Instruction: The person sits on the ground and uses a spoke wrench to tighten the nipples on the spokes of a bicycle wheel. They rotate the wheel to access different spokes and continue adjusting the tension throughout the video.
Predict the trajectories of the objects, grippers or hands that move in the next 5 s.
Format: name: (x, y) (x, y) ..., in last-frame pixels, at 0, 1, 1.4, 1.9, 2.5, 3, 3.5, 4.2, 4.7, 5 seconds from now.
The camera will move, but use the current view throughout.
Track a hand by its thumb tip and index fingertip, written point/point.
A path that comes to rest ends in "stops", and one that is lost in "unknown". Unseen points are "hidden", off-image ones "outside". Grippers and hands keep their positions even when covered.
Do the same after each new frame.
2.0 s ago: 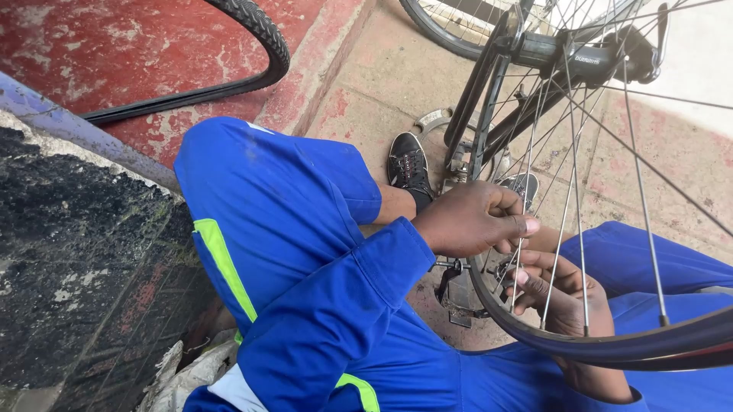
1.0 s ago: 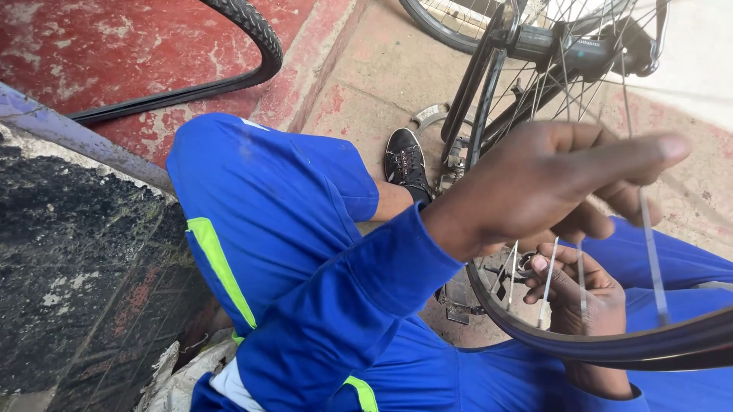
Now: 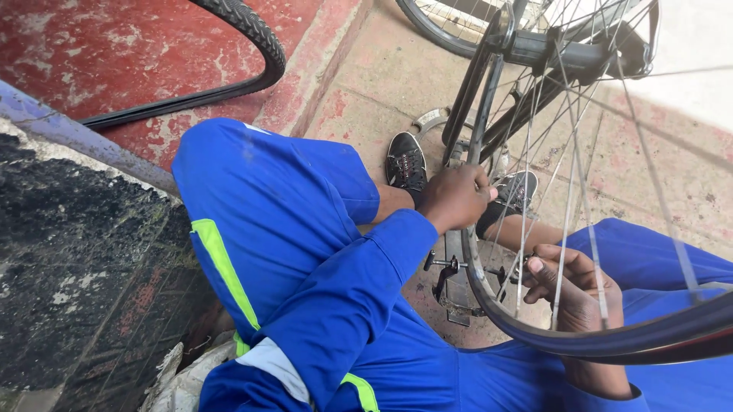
small round spoke wrench: (521, 269) (507, 270) (502, 268) (500, 266) (497, 275) (494, 268) (494, 273) (496, 280) stops
left hand: (490, 193)/(482, 193) (514, 229)/(503, 233) (511, 226)/(500, 232) (512, 229)/(504, 230) (514, 228)/(504, 234) (511, 227)/(500, 234) (512, 230)/(505, 234) (523, 224)/(490, 179) (521, 235)/(500, 194) (525, 236)/(500, 195)
right hand: (538, 265)/(542, 251) (517, 271)/(521, 256) (507, 277)/(511, 258) (499, 279)/(514, 262) (505, 268)/(507, 262) (479, 283)/(502, 293) (504, 279)/(503, 271) (509, 284)/(512, 260) (514, 273)/(512, 261) (516, 269)/(521, 260)

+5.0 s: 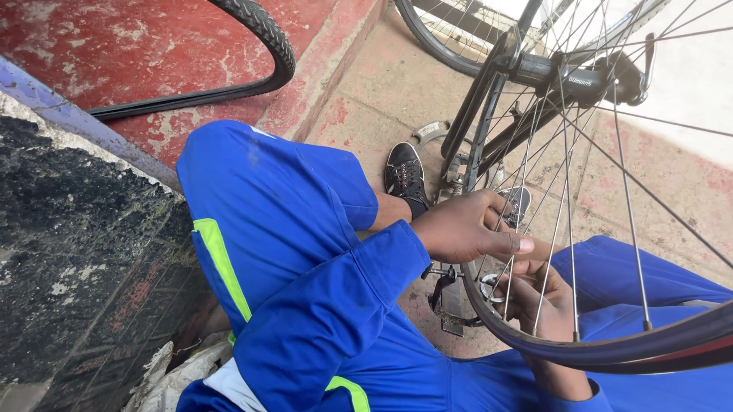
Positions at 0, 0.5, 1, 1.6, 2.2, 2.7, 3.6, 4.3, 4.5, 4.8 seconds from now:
small round spoke wrench: (491, 287) (512, 273) (531, 268) (533, 270) (527, 273) (526, 276) (506, 273) (507, 276) (500, 287) (489, 286)
left hand: (525, 245)/(499, 205) (517, 246)/(493, 208) (491, 224)/(488, 181) (487, 216)/(488, 173) (547, 248)/(522, 251) (512, 248)/(495, 214) (497, 257)/(495, 223) (487, 244)/(494, 205) (504, 266)/(499, 237) (516, 269)/(504, 244)
right hand: (511, 277)/(516, 268) (521, 265)/(526, 264) (549, 266)/(553, 263) (545, 264)/(555, 264) (542, 268)/(546, 265) (537, 269)/(548, 269) (517, 275)/(520, 260) (516, 276)/(520, 259) (509, 281)/(508, 271) (501, 286)/(501, 277)

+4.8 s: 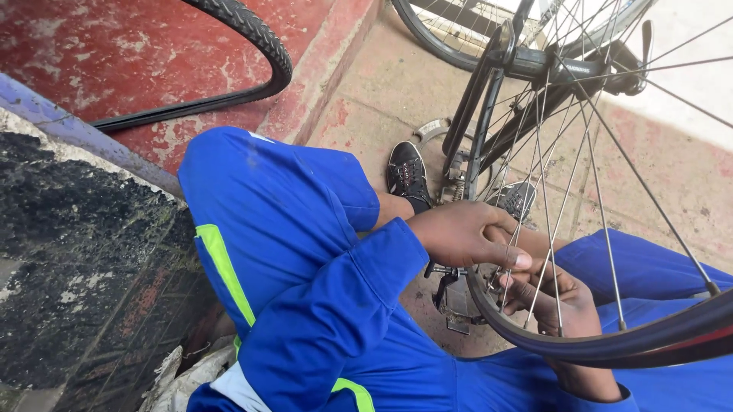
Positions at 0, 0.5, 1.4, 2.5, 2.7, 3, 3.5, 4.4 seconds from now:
small round spoke wrench: (496, 282) (493, 281) (493, 281) (503, 272) (509, 271) (505, 271) (501, 272) (484, 275)
right hand: (509, 281)/(509, 271) (510, 281)/(511, 270) (506, 276)/(510, 263) (505, 286)/(512, 279) (527, 268)/(527, 256) (505, 281)/(507, 268) (495, 284)/(502, 281) (489, 281)/(493, 271)

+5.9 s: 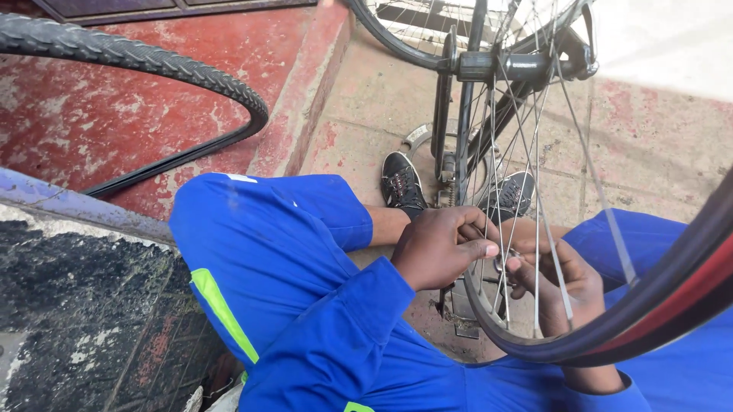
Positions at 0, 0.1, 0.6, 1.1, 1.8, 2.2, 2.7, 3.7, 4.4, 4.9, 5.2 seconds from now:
small round spoke wrench: (505, 262) (512, 261) (523, 259) (487, 274) (486, 284) (484, 282) (487, 282) (495, 287) stops
left hand: (488, 251)/(489, 240) (477, 238)/(479, 235) (467, 224)/(473, 216) (482, 242)/(484, 241) (481, 247)/(490, 239) (482, 245)/(488, 237) (482, 244)/(488, 236) (489, 246)/(496, 239) (486, 247)/(493, 241) (491, 246)/(495, 241) (493, 247)/(498, 244)
right hand: (514, 263)/(523, 245) (526, 258)/(532, 245) (536, 259)/(541, 246) (499, 278)/(496, 257) (490, 291)/(478, 267) (497, 285)/(484, 264) (507, 280)/(493, 263) (519, 285)/(497, 263) (500, 287)/(488, 273) (512, 283)/(495, 266) (515, 292)/(488, 270)

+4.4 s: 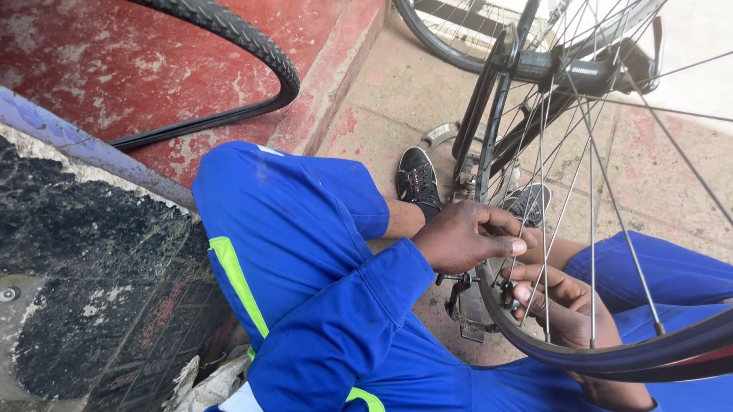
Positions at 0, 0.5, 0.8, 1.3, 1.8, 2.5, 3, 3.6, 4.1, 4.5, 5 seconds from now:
right hand: (521, 291)/(509, 275) (533, 287)/(516, 269) (535, 297)/(508, 272) (540, 287)/(514, 266) (523, 292)/(512, 268) (521, 288)/(504, 270) (515, 294)/(504, 285) (523, 296)/(504, 275) (526, 297)/(506, 271) (527, 299)/(504, 273) (535, 298)/(509, 277)

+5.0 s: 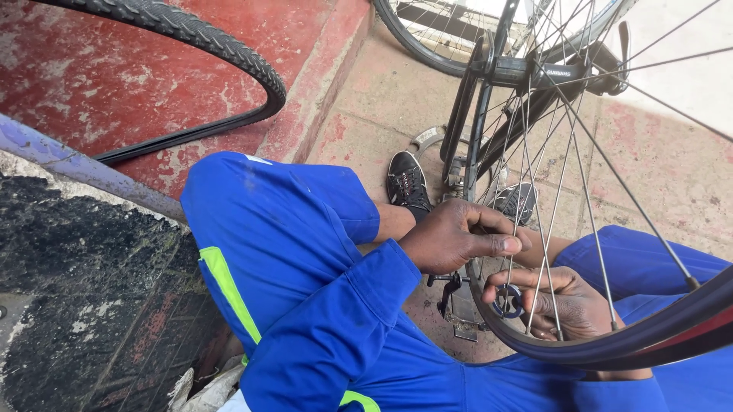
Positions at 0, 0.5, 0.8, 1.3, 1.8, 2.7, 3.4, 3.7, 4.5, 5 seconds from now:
bicycle wheel with red rim tape: (534, 74) (541, 74) (536, 75) (537, 71) (538, 76) (550, 80) (516, 74) (479, 71) (470, 70) (509, 71)
small round spoke wrench: (507, 301) (505, 299) (499, 291) (497, 283) (497, 295) hidden (492, 317) stops
left hand: (512, 249)/(515, 245) (513, 249)/(516, 244) (509, 246)/(513, 245) (509, 248)/(495, 199) (512, 250)/(484, 188) (470, 191)/(480, 207) (459, 219)/(457, 227) (410, 221)/(410, 226) (395, 229)/(397, 232) (447, 233)/(449, 237)
right hand: (524, 298)/(498, 277) (516, 298)/(501, 277) (508, 294)/(495, 277) (499, 294)/(496, 269) (503, 286)/(497, 275) (533, 302)/(530, 279) (525, 295)/(512, 287) (529, 281)/(515, 305) (533, 258)/(504, 292) (533, 259)/(517, 299)

